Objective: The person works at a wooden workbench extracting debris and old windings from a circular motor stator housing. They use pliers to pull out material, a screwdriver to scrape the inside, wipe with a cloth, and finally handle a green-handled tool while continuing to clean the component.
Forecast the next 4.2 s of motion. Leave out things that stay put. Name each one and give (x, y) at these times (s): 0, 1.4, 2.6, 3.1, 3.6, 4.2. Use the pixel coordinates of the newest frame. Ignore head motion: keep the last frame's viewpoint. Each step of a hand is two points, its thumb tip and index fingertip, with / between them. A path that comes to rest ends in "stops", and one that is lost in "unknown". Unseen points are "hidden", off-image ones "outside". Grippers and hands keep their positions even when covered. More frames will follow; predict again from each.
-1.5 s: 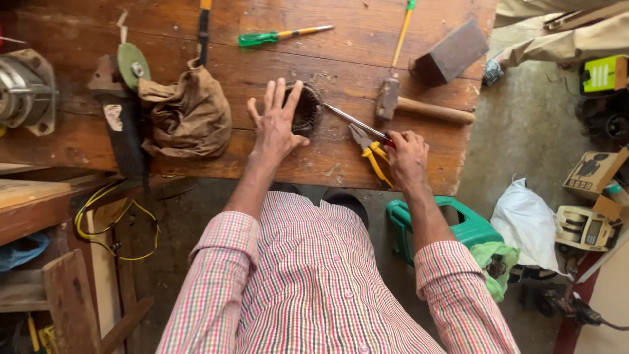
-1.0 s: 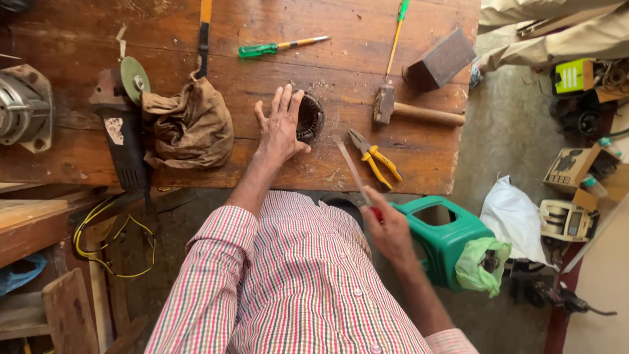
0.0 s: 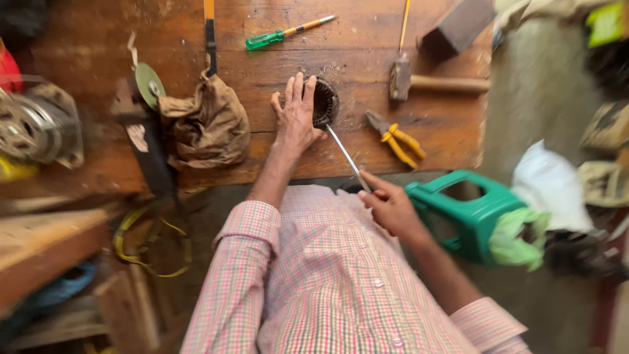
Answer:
red-handled screwdriver: (357, 172) (360, 177) (361, 172) (363, 172) (334, 169) (363, 171)
right hand: (361, 195)/(361, 172) (358, 181)/(354, 186) (360, 168)/(348, 173) (357, 155)/(338, 157) (331, 144)/(313, 145) (355, 153)/(345, 166)

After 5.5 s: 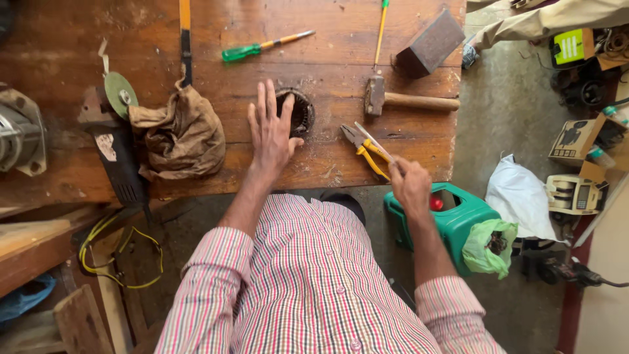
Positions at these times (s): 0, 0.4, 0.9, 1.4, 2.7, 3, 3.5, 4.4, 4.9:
red-handled screwdriver: (397, 165) (387, 136) stops
left hand: (302, 142)/(289, 100) (301, 132)/(293, 125) (302, 135)/(291, 124) (303, 134)/(290, 124) (304, 137)/(295, 127) (305, 133)/(292, 119) (303, 133)/(292, 129) stops
right hand: (388, 164)/(390, 155) (387, 137)/(385, 126) (362, 154)/(376, 144) (363, 158)/(373, 152) stops

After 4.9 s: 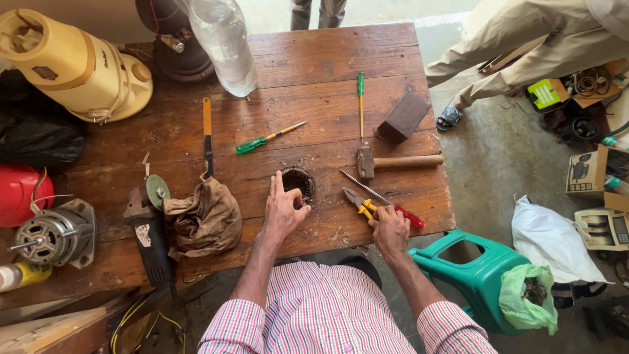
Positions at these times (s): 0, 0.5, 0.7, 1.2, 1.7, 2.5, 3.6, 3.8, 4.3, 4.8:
green screwdriver handle: (251, 146) (251, 146) (251, 146) (251, 146) (251, 146) hidden (367, 204) (335, 203) (332, 168) (362, 173)
yellow-sleeved screwdriver shaft: (285, 131) (285, 131) (285, 131) (285, 131) (285, 131) (283, 123) (392, 148) (427, 121) (370, 160) (372, 170)
left hand: (308, 208)/(298, 203) (313, 205)/(301, 202) (312, 201)/(303, 202) (306, 203)/(289, 200) (296, 241)/(302, 227) (244, 128)/(238, 122) (378, 208)/(371, 207) (356, 200)/(348, 196) (352, 171)/(339, 160) (361, 176)/(367, 164)
right hand: (368, 219)/(374, 215) (368, 217)/(375, 212) (368, 216)/(376, 211) (352, 206)/(356, 195) (310, 229)/(298, 223) (372, 209)/(368, 210) (397, 147)/(385, 152) (440, 123)/(424, 129) (411, 168)/(401, 153) (405, 174)/(395, 165)

